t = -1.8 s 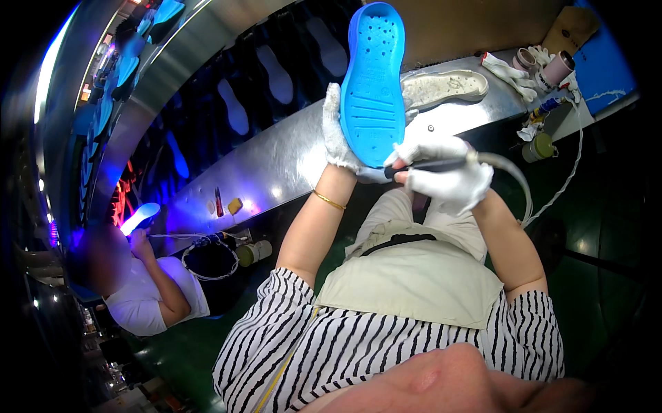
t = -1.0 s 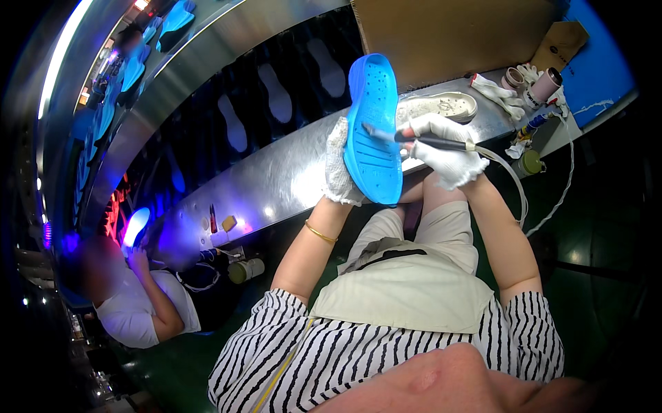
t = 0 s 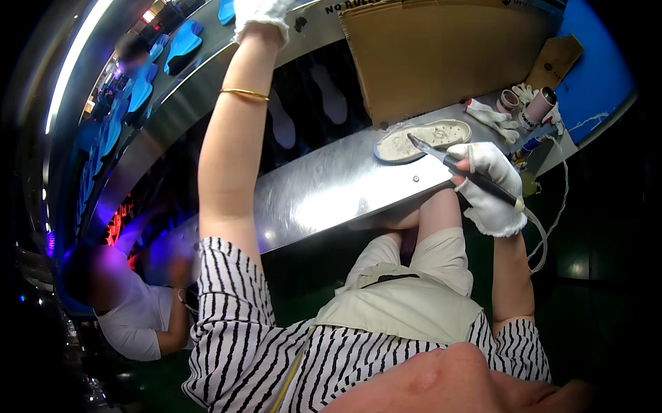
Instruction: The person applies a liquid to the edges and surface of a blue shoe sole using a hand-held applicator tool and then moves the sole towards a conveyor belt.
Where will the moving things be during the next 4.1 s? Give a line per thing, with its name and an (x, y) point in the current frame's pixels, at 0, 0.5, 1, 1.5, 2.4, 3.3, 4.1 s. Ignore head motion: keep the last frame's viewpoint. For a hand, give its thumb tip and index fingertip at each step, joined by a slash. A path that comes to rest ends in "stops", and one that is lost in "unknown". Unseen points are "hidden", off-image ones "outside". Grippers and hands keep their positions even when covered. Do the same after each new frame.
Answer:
blue shoe sole: (183, 45) (171, 62) (319, 233) (383, 213) (362, 215) (316, 161) (372, 151)
applicator brush with hose: (465, 170) (442, 180) (439, 183) (418, 164) (396, 238) (396, 224) (408, 207)
left hand: outside (225, 33)/(209, 18) (245, 139)/(277, 162) (328, 177)/(378, 155) (306, 180)/(368, 163) (272, 181)/(336, 131) (335, 153)/(380, 135)
right hand: (459, 179)/(461, 169) (431, 186)/(434, 173) (429, 185)/(432, 172) (403, 173)/(408, 160) (388, 241)/(392, 230) (384, 229)/(391, 221) (401, 216)/(399, 210)

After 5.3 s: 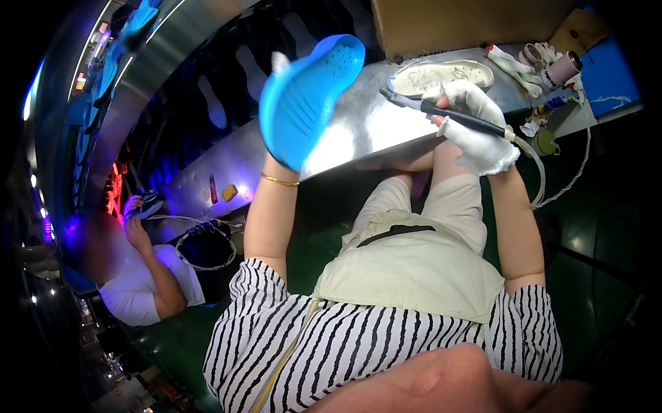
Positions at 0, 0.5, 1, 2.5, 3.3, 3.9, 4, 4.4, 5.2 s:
blue shoe sole: (307, 98) (401, 141) (382, 123) (354, 65) (365, 61) (413, 100) (417, 100) (415, 107) (375, 83)
applicator brush with hose: (445, 113) (437, 120) (424, 145) (417, 163) (430, 154) (430, 139) (429, 135) (447, 130) (414, 156)
left hand: (277, 66)/(333, 61) (363, 106)/(403, 99) (328, 95)/(383, 84) (297, 86)/(355, 49) (305, 62)/(364, 48) (384, 65)/(404, 82) (390, 68)/(409, 83) (392, 72)/(408, 82) (331, 87)/(384, 77)
right hand: (435, 123)/(441, 107) (423, 120)/(424, 109) (413, 154)/(410, 140) (407, 167)/(405, 158) (422, 162)/(422, 150) (422, 158)/(416, 146) (415, 159)/(414, 144) (443, 146)/(439, 136) (403, 152)/(399, 151)

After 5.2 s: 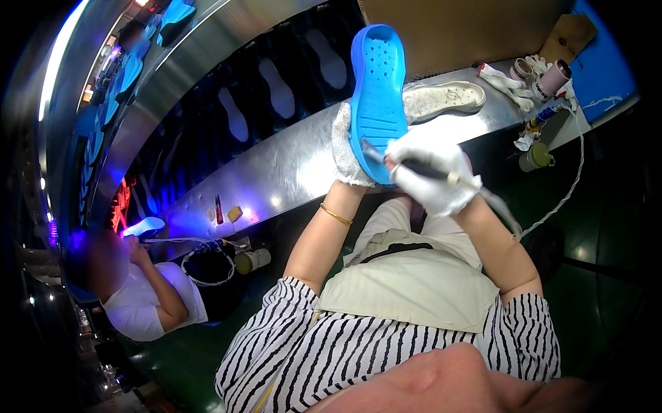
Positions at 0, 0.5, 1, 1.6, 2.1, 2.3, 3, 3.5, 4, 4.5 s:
blue shoe sole: (378, 103) (380, 111) (392, 114) (398, 123) outside outside hidden hidden hidden hidden
blue shoe sole: (176, 19) (176, 19) (176, 19) (176, 19) (176, 19) (176, 19) (178, 7) (352, 195) (397, 173) (383, 170)
applicator brush with hose: (414, 165) (434, 138) (438, 113) (425, 120) (516, 118) (508, 116) (473, 128) (466, 142) (433, 121) (412, 164)
left hand: (338, 107)/(386, 97) (341, 115)/(380, 106) (354, 120)/(388, 108) (356, 119)/(398, 111) outside unknown
right hand: (403, 163)/(400, 162) (417, 147)/(415, 139) (419, 122)/(420, 115) (421, 113)/(420, 104) (509, 122)/(519, 112) (502, 121)/(512, 108) (464, 133)/(470, 120) (455, 143)/(459, 131) (413, 127)/(417, 115) (402, 169)/(400, 155)

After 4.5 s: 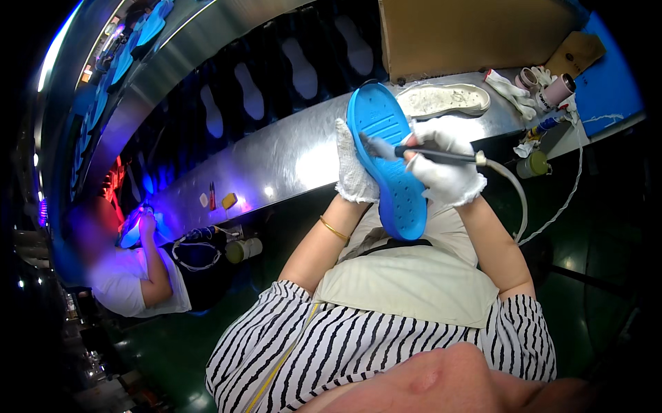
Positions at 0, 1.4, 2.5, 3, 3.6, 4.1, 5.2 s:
blue shoe sole: (388, 161) (324, 104) (391, 114) (378, 116) (365, 159) (397, 156) (390, 112)
applicator brush with hose: (422, 154) (422, 177) (424, 168) (429, 143) (443, 147) (438, 146) (442, 152)
left hand: (333, 122)/(379, 115) (276, 123)/(352, 69) (388, 74)/(398, 91) (374, 72)/(391, 90) (348, 121)/(389, 125) (361, 123)/(401, 119) (337, 122)/(394, 106)
right hand: (411, 158)/(412, 144) (411, 181)/(415, 170) (416, 178)/(416, 170) (425, 155)/(422, 149) (436, 150)/(440, 136) (425, 157)/(425, 141) (432, 160)/(433, 149)

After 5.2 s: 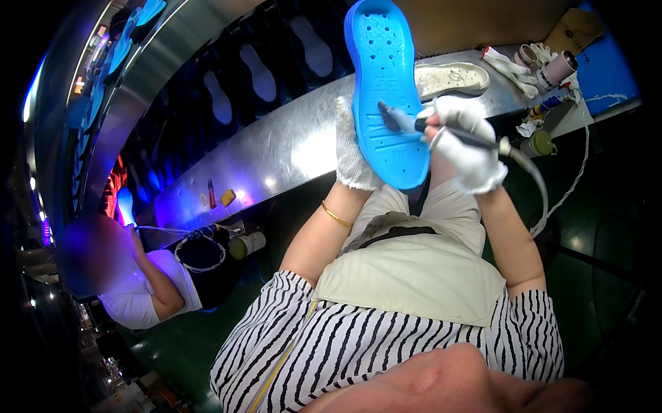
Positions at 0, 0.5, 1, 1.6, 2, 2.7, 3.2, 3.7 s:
blue shoe sole: (386, 93) (357, 64) (356, 58) (386, 58) (417, 95) (400, 96) (389, 87) (403, 105)
applicator brush with hose: (440, 130) (422, 156) (428, 137) (421, 140) (434, 135) (454, 126) (436, 125) (463, 67)
left hand: (331, 104)/(389, 86) (300, 86)/(369, 49) (284, 76)/(362, 38) (329, 48)/(382, 54) (388, 54)/(407, 77) (364, 63)/(399, 83) (342, 85)/(391, 80) (358, 93)/(409, 92)
right hand: (430, 139)/(430, 127) (412, 158)/(411, 147) (421, 145)/(419, 137) (412, 154)/(414, 141) (424, 156)/(416, 142) (450, 141)/(441, 127) (422, 133)/(419, 126) (445, 67)/(446, 59)

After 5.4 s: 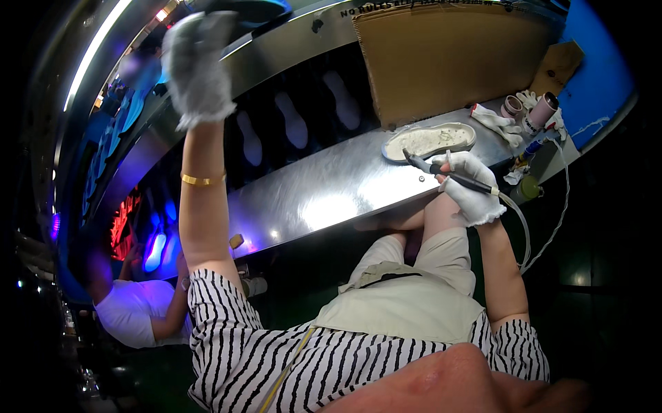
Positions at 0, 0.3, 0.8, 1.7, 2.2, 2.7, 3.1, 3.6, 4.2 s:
blue shoe sole: (172, 57) (296, 183) (388, 208) (379, 206) (372, 191) (326, 151) (339, 132) (384, 143) (379, 161)
applicator brush with hose: (450, 174) (449, 171) (434, 161) (416, 215) (419, 223) (406, 215) (409, 207) (408, 207) (415, 182)
left hand: (221, 31)/(210, 17) (198, 115)/(243, 136) (333, 161)/(385, 149) (325, 163)/(385, 151) (329, 181)/(395, 175) (282, 168)/(345, 121) (284, 163)/(366, 116) (357, 137)/(391, 128) (383, 122)/(388, 138)
right hand: (442, 180)/(445, 170) (441, 171)/(445, 159) (415, 166)/(419, 156) (403, 224)/(407, 215) (411, 227)/(413, 221) (398, 217)/(403, 212) (404, 209)/(404, 203) (400, 218)/(397, 211) (410, 198)/(409, 190)

